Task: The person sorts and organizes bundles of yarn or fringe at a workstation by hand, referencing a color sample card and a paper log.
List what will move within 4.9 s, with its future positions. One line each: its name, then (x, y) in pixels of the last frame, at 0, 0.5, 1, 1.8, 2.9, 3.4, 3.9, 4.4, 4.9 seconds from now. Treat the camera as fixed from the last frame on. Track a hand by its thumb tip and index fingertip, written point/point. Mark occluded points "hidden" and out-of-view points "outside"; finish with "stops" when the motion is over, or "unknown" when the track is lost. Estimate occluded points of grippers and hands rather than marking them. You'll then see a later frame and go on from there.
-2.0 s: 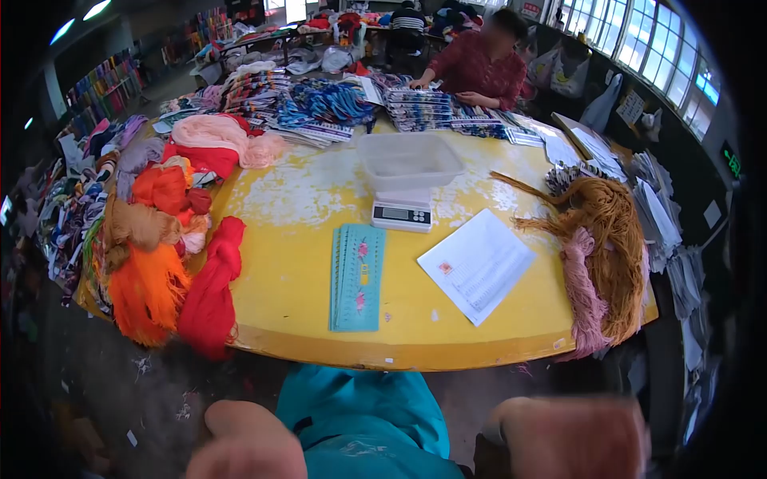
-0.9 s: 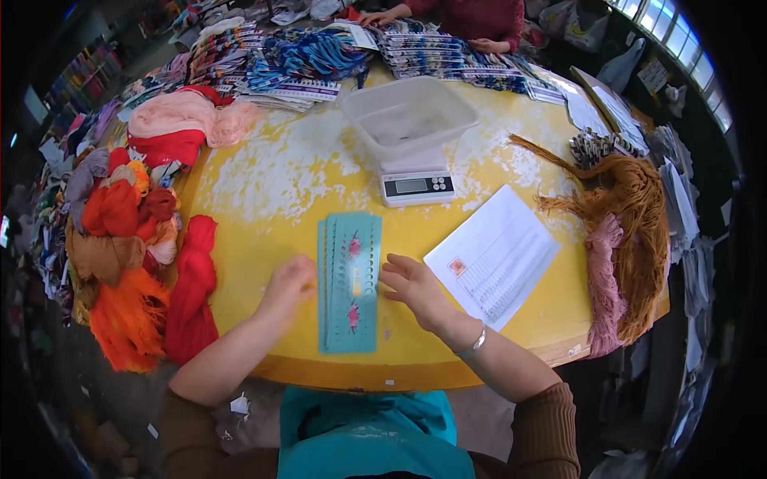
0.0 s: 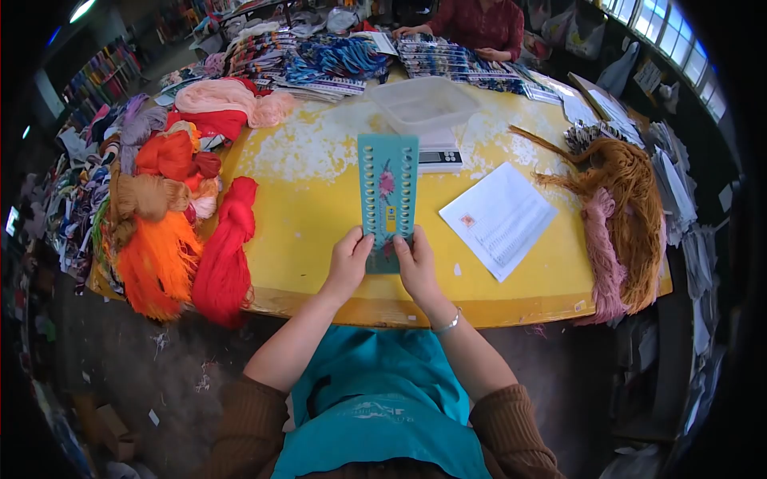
stack of teal thread organizer cards: (388, 201) (397, 260) (394, 265) (388, 263) (385, 265) (387, 260) (392, 260) stops
left hand: (373, 237)/(377, 231) (368, 272)/(375, 279) (348, 267)/(347, 271) (370, 271)/(370, 277) (348, 266)/(339, 267) (369, 276)/(374, 257) (366, 278)/(372, 260) (376, 262)/(374, 252) (379, 267)/(379, 251)
right hand: (396, 239)/(398, 231) (406, 281)/(401, 275) (412, 282)/(407, 278) (410, 285)/(405, 279) (416, 281)/(414, 272) (414, 277)/(412, 269) (423, 276)/(420, 271) (423, 275)/(419, 268) (428, 276)/(426, 268)

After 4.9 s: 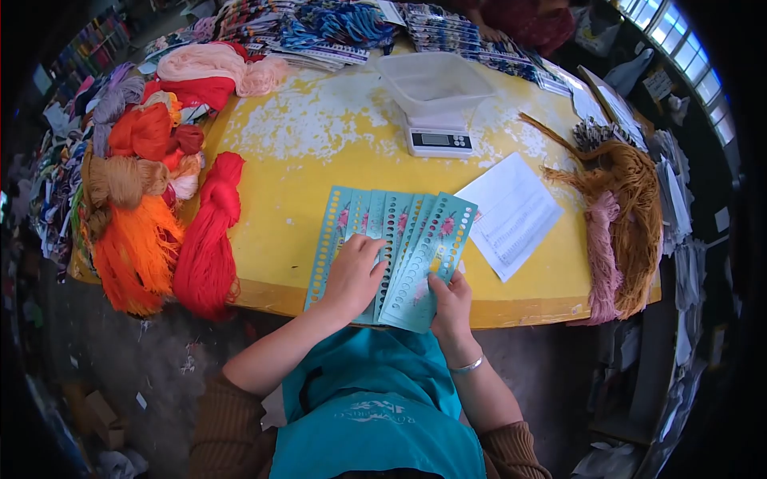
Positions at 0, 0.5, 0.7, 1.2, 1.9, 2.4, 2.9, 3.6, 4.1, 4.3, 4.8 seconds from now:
stack of teal thread organizer cards: (395, 255) (396, 255) (394, 256) (403, 254) (415, 255) (417, 256) (419, 256) (416, 254) (417, 253) (413, 254) (423, 256)
left hand: (381, 263)/(381, 246) (388, 280)/(394, 259) (389, 281)/(395, 262) (406, 261)/(404, 262) (409, 257)/(403, 258) (426, 261)/(421, 270) (424, 257)/(427, 269) (407, 272)/(412, 260) (405, 282)/(417, 262) (406, 284)/(425, 259) (411, 285)/(427, 265)
right hand: (432, 275)/(430, 265) (433, 278)/(432, 269) (435, 279)/(433, 271) (446, 278)/(441, 271) (463, 276)/(462, 267) (468, 279)/(467, 269) (474, 283)/(474, 273) (466, 275)/(470, 266) (479, 276)/(482, 265) (472, 276)/(474, 263) (488, 274)/(486, 266)

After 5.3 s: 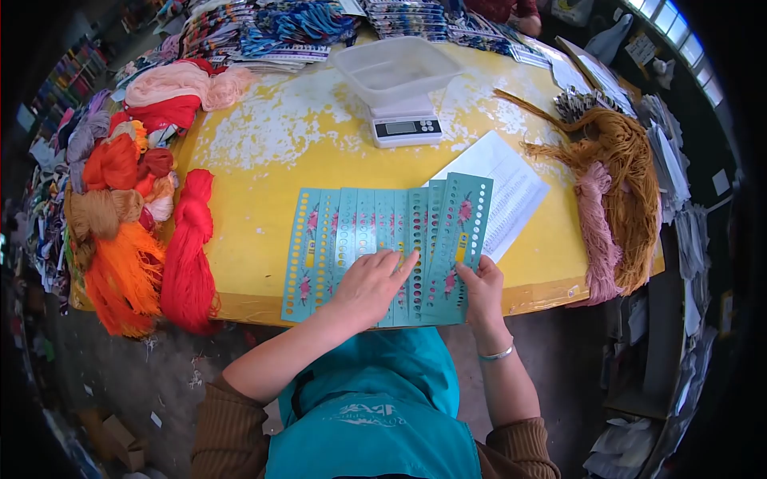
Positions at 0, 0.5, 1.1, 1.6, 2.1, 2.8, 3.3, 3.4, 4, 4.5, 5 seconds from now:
white printed paper sheets: (496, 194) (496, 194) (496, 194) (496, 194) (496, 194) (496, 194) (496, 194) (496, 194) (491, 190) (548, 138) (279, 114)
left hand: (389, 282)/(413, 255) (391, 285)/(414, 262) (401, 282)/(428, 249) (403, 282)/(425, 259) (426, 271)/(432, 248) (431, 283)/(447, 262) (437, 279)/(460, 254) (438, 280)/(462, 256) (440, 282)/(463, 261) (466, 264)/(474, 233) (242, 98)/(256, 91)
right hand: (460, 264)/(458, 256) (468, 266)/(466, 261) (471, 267)/(467, 261) (479, 264)/(477, 263) (487, 268)/(483, 264) (488, 266)/(485, 266) (490, 269)/(490, 267) (490, 268)/(488, 267) (522, 201)/(521, 203) (565, 165)/(560, 153) (500, 185)/(487, 173)

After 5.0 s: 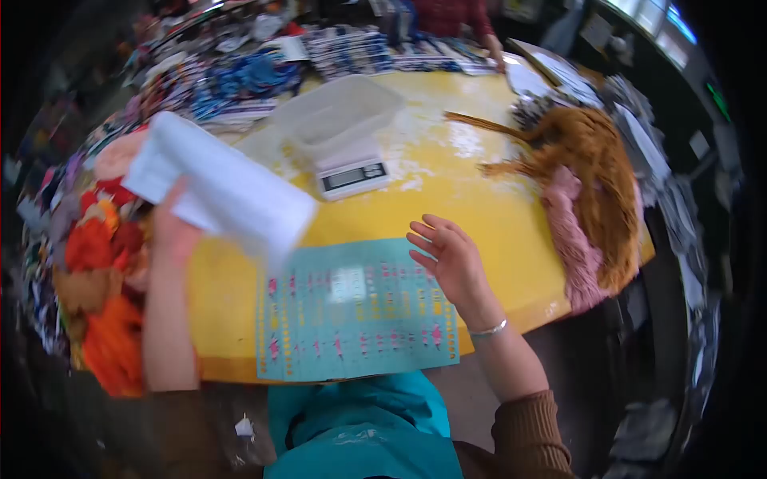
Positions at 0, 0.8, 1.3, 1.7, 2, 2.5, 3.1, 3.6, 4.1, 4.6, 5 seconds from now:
white printed paper sheets: (219, 192) (245, 198) (245, 198) (242, 197) (238, 195) (226, 206) (208, 199) (210, 198) (212, 199) (215, 200) (229, 202)
left hand: (183, 182)/(198, 169) (174, 242)/(185, 225) (187, 270)/(193, 273) (224, 241)/(225, 247) (223, 234)/(222, 247) (209, 243)/(216, 245) (205, 254)/(211, 250) (205, 255)/(211, 250) (206, 254)/(212, 251) (205, 254)/(211, 250) (199, 249)/(205, 244)
right hand: (442, 228)/(430, 216) (305, 224)/(295, 203) (278, 229)/(273, 205) (275, 229)/(271, 205) (251, 239)/(243, 214) (235, 186)/(238, 181) (194, 133)/(196, 128) (192, 137)/(192, 131) (192, 140)/(192, 135) (192, 152)/(192, 146) (233, 255)/(226, 231)

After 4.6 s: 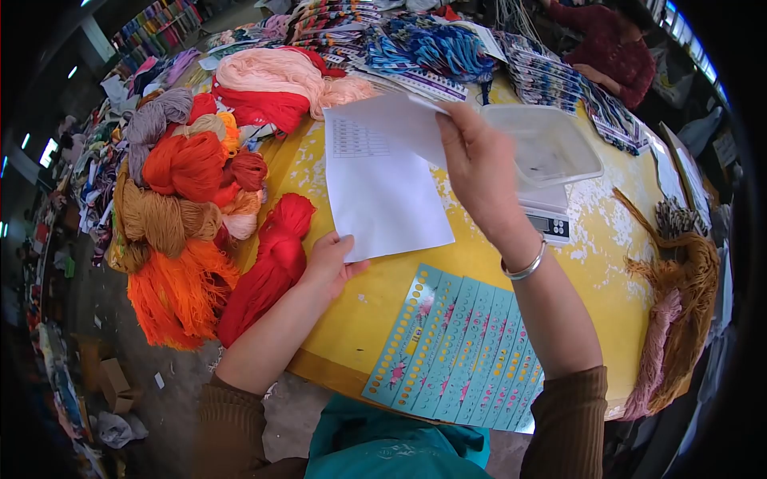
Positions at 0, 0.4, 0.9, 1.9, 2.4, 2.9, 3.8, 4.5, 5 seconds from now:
dusty pink yarn bundle: (654, 352) (654, 352) (663, 348) outside (288, 478) (289, 413) (273, 401) (291, 396) (298, 392)
translucent plastic tub: (546, 146) (546, 146) (546, 146) (546, 146) (546, 146) (541, 151) (545, 173) stops
left hand: (352, 236)/(359, 233) (340, 222)/(347, 218) (363, 273)/(363, 245) outside outside (249, 422)/(245, 416) (257, 420)/(259, 412) (277, 419)/(286, 407) (285, 415)/(295, 401)
right hand: (439, 127)/(436, 117) (410, 265)/(412, 234) (660, 326)/(673, 310) outside outside (575, 210)/(573, 179) (558, 247)/(567, 231) (543, 249)/(557, 219) (550, 247)/(568, 217)

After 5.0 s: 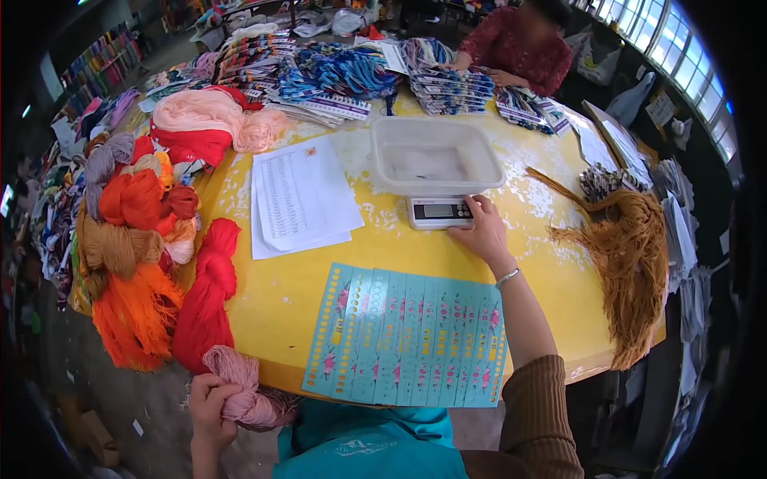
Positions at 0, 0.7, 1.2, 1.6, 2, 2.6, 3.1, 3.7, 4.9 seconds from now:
dusty pink yarn bundle: (244, 390) (220, 402) (191, 432) (171, 428) (170, 435) (154, 421) (163, 396) (167, 449) (281, 422)
left hand: (232, 407)/(236, 391) (217, 421)/(217, 404) (189, 430)/(183, 419) (171, 433)/(167, 425) (138, 438)/(141, 430) (149, 429)/(144, 407) outside/(201, 466) (177, 465)/(174, 404) (277, 415)/(304, 393)
right hand: (455, 230)/(468, 199) (449, 255)/(458, 231) (213, 449)/(182, 433) (186, 448)/(173, 438) (184, 408)/(171, 399) (156, 420)/(154, 411) (165, 377)/(161, 367) (189, 463)/(193, 466) (323, 407)/(321, 409)

